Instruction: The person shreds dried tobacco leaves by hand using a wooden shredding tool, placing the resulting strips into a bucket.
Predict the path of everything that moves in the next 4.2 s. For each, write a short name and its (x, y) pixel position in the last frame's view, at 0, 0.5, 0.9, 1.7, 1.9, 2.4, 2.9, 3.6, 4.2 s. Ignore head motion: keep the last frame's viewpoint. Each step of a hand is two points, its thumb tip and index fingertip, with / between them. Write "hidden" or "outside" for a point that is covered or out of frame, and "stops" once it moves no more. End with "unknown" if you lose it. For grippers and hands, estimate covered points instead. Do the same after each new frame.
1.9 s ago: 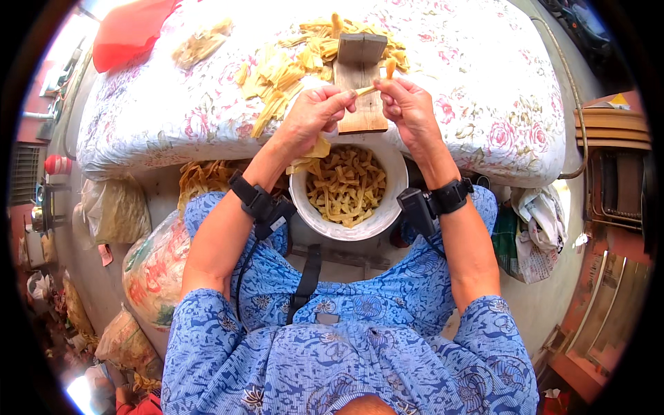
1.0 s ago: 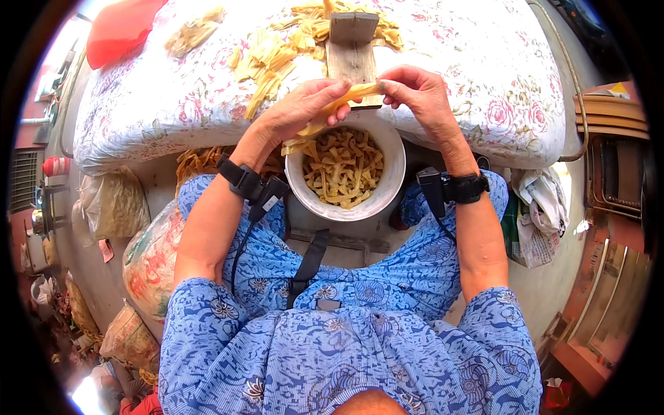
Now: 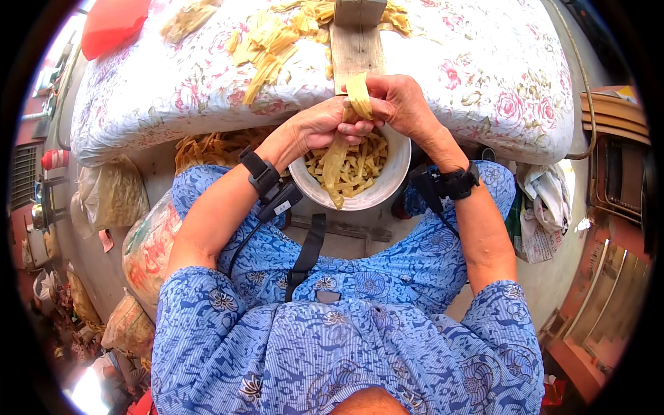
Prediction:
long pale yellow leaf strip: (355, 106) (355, 81) (351, 84) (345, 66) (335, 36) (315, 90) (359, 87) (357, 97) (365, 67)
left hand: (376, 105)/(379, 121) (347, 67)/(358, 80) (355, 71)/(361, 83) (349, 62)/(349, 79) (351, 32)/(353, 44) (349, 53)/(357, 66) (351, 98)/(353, 100) (358, 96)/(363, 110) (352, 62)/(362, 67)
right hand: (363, 100)/(357, 99) (359, 81)/(360, 84) (373, 72)/(372, 67) (386, 49)/(386, 52) (383, 23)/(384, 27) (377, 71)/(383, 68) (383, 69)/(383, 81) (355, 92)/(349, 92) (371, 70)/(376, 68)

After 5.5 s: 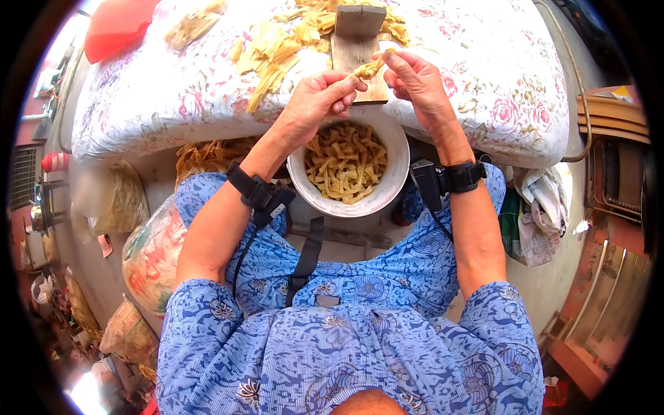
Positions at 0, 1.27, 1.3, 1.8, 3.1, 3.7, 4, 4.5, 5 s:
long pale yellow leaf strip: (365, 71) (356, 39) (356, 41) (400, 103) hidden hidden hidden hidden hidden
long pale yellow leaf strip: hidden hidden hidden hidden (351, 102) (365, 107) (361, 97) (356, 82) (353, 90)
left hand: (357, 78)/(363, 93) (346, 38)/(346, 44) (343, 38)/(344, 45) (318, 50)/(311, 47) (356, 112)/(357, 97) (368, 109)/(373, 122) (365, 95)/(372, 99) (357, 81)/(361, 94) (348, 92)/(357, 106)
right hand: (388, 57)/(384, 63) (372, 34)/(373, 37) (374, 37)/(375, 40) (397, 102)/(403, 106) (374, 95)/(374, 110) (361, 104)/(353, 101) (366, 94)/(361, 83) (362, 87)/(360, 84) (376, 68)/(372, 61)

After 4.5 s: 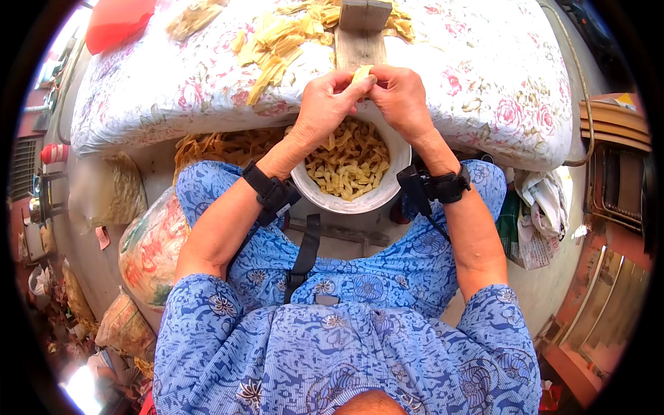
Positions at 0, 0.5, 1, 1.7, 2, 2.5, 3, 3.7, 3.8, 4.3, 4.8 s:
long pale yellow leaf strip: (360, 77) (357, 85) (348, 76) (342, 82) (361, 87) (355, 80) (366, 103) (363, 78) (360, 78) (346, 90) (352, 95)
left hand: (361, 76)/(365, 89) (352, 87)/(359, 101) (349, 73)/(350, 88) (363, 67)/(364, 68) (363, 90)/(363, 89) (352, 79)/(355, 94) (378, 104)/(384, 124) (364, 86)/(361, 92) (359, 81)/(360, 90) (335, 94)/(345, 105) (343, 101)/(348, 115)
right hand: (365, 82)/(364, 79) (381, 63)/(376, 57) (385, 56)/(389, 64) (386, 65)/(392, 69) (392, 70)/(385, 79) (378, 95)/(346, 102) (365, 102)/(356, 92) (360, 90)/(361, 89) (362, 88)/(363, 87) (400, 65)/(396, 71) (363, 82)/(364, 85)

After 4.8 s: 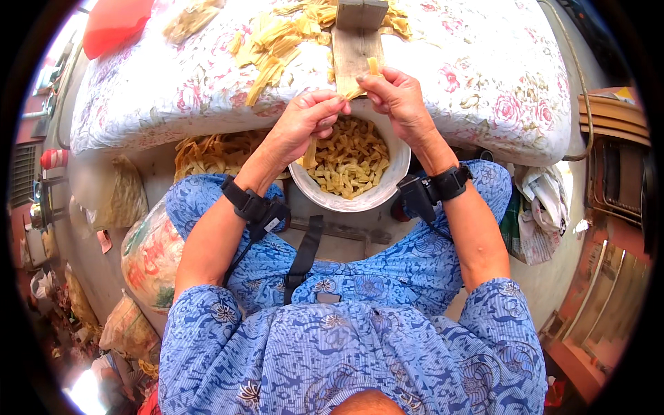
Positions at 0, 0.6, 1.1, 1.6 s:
long pale yellow leaf strip: (351, 93) (352, 98) (349, 76) (332, 40)
left hand: (342, 100)/(346, 114) (339, 103)/(343, 118) (336, 80)/(340, 94) (330, 41)/(331, 46)
right hand: (361, 81)/(362, 84) (382, 67)/(374, 75) (381, 60)/(381, 64) (375, 39)/(381, 48)

